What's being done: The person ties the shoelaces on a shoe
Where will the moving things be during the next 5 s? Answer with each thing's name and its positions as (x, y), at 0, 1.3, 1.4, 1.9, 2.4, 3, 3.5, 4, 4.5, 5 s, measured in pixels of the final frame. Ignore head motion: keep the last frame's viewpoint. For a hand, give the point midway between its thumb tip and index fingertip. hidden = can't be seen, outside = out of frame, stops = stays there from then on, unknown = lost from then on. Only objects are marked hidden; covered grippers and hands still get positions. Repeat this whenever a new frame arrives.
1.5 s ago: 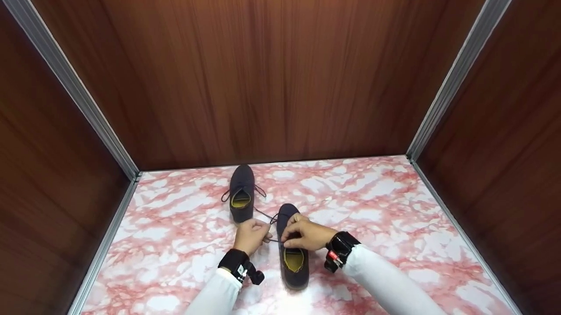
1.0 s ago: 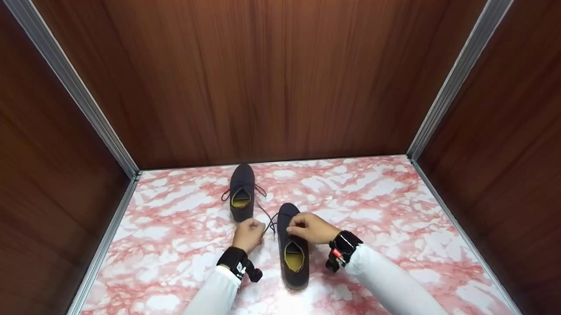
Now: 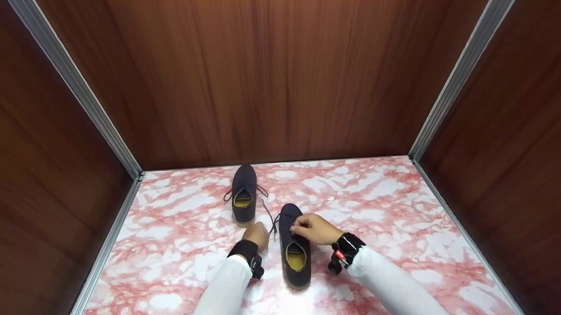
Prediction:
dark shoelace: (279, 223) (279, 222) (279, 222) (282, 224) (289, 228) (292, 228) stops
left hand: (270, 233) (264, 228) (264, 227) (275, 230) (302, 249) (282, 225) (285, 231) (291, 226) (299, 226) (299, 226)
right hand: (298, 229) (298, 223) (299, 223) (303, 216) (307, 216) (308, 217) (308, 216) (308, 214) (308, 213) (306, 209)

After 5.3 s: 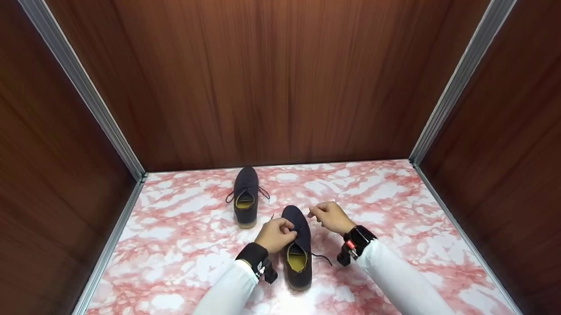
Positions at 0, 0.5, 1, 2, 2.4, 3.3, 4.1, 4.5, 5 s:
right hand: (314, 211) (309, 232) (304, 242) (307, 234) stops

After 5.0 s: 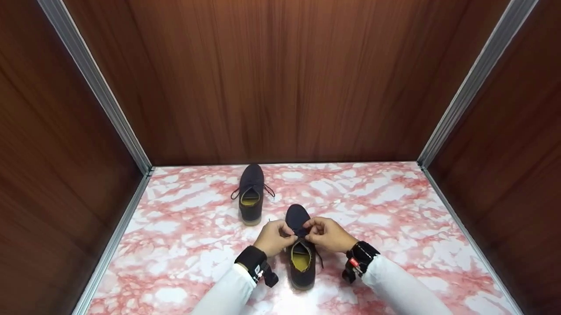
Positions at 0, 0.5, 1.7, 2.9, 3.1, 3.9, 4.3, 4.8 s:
left hand: (298, 234) (298, 234) (298, 228) (302, 232) (302, 233) (298, 229) (290, 224) (283, 227)
right hand: (309, 231) (307, 232) (307, 232) (315, 232) (314, 238) (315, 242) (320, 233) (325, 234)

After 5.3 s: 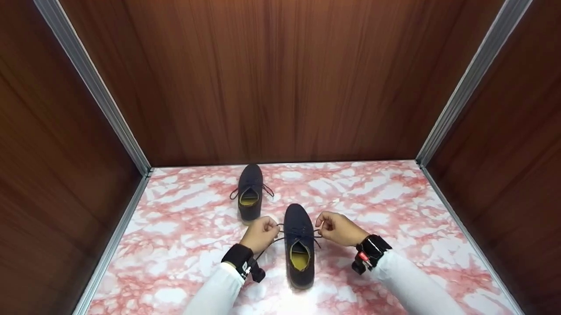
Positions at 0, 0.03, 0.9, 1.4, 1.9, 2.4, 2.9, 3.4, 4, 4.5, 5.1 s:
right hand: (324, 228) (324, 228) (326, 227) (331, 230) (334, 231) (334, 227) (338, 228) (341, 227) (343, 231) (340, 232) (338, 228)

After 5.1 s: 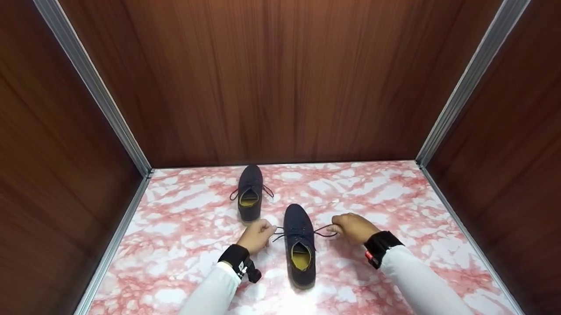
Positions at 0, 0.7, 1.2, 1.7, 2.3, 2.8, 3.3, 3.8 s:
dark navy shoe with yellow insole: (300, 246) (300, 246) (299, 246) (299, 243) (292, 212) (289, 197) stops
left hand: (278, 228) (284, 232) (296, 242) (300, 242) (291, 218) (287, 206) (285, 198) (285, 197)
right hand: (338, 228) (330, 232) (316, 241) (313, 242) (306, 219) (302, 204) (300, 196) (300, 196)

